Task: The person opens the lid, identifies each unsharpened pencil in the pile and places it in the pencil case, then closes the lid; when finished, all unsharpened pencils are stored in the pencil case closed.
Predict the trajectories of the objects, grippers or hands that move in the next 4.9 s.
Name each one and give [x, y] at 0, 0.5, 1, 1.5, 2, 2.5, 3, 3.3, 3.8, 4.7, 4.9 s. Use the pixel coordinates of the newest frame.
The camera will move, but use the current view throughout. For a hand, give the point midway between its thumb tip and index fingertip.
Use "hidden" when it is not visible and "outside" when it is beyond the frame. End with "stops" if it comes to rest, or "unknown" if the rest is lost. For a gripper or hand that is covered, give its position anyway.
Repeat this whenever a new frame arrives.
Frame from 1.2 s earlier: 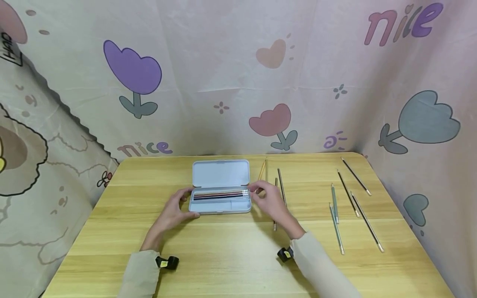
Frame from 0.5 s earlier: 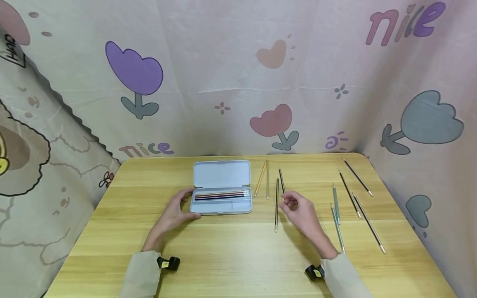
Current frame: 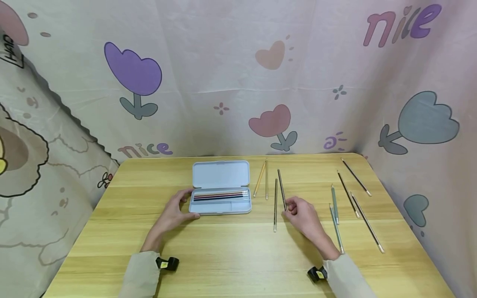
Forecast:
dark unsharpened pencil: [282, 190] [280, 189] [280, 184] [256, 182] [232, 188] [220, 195] [219, 195] hidden hidden hidden hidden
right hand: [281, 210] [284, 209] [288, 206] [271, 199] [251, 193] [238, 195] [234, 195] [240, 195] [260, 202] [274, 217] [278, 218]

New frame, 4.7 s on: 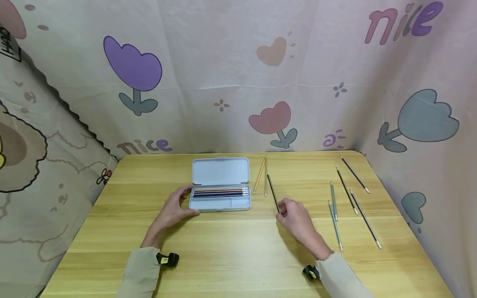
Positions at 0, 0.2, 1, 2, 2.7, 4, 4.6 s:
light blue pencil case: [221, 185] [221, 185] [221, 185] [221, 185] [221, 185] [219, 195] [218, 196]
dark unsharpened pencil: [274, 197] [274, 197] [247, 183] [217, 193] hidden hidden hidden
right hand: [274, 214] [278, 215] [258, 195] [230, 192] [246, 162] [241, 181] [240, 194]

